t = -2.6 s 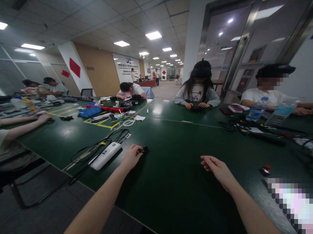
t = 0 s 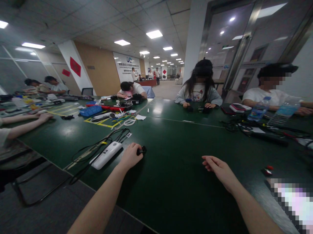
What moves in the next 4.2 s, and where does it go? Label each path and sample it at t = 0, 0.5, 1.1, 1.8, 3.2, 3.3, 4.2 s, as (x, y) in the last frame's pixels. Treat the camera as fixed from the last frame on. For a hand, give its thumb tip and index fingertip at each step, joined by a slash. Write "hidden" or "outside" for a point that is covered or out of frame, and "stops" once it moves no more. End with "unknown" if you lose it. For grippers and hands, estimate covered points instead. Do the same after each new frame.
left hand: (141, 153)/(141, 150) (140, 151)/(140, 149) (139, 152)/(139, 149) (139, 150)/(139, 149) (139, 147)/(138, 149) (140, 147)/(139, 149) (135, 152)/(143, 149)

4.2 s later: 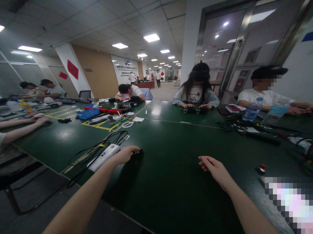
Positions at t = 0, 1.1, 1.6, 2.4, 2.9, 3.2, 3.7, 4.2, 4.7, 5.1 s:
small metal screw: hidden hidden (131, 146) (134, 140) (131, 142) (137, 149) hidden hidden hidden hidden
left hand: (133, 154)/(140, 150) (132, 155)/(136, 153) (132, 150)/(133, 146) (134, 143)/(135, 137) (132, 144)/(134, 140) (135, 151)/(137, 149) (141, 156)/(143, 151) stops

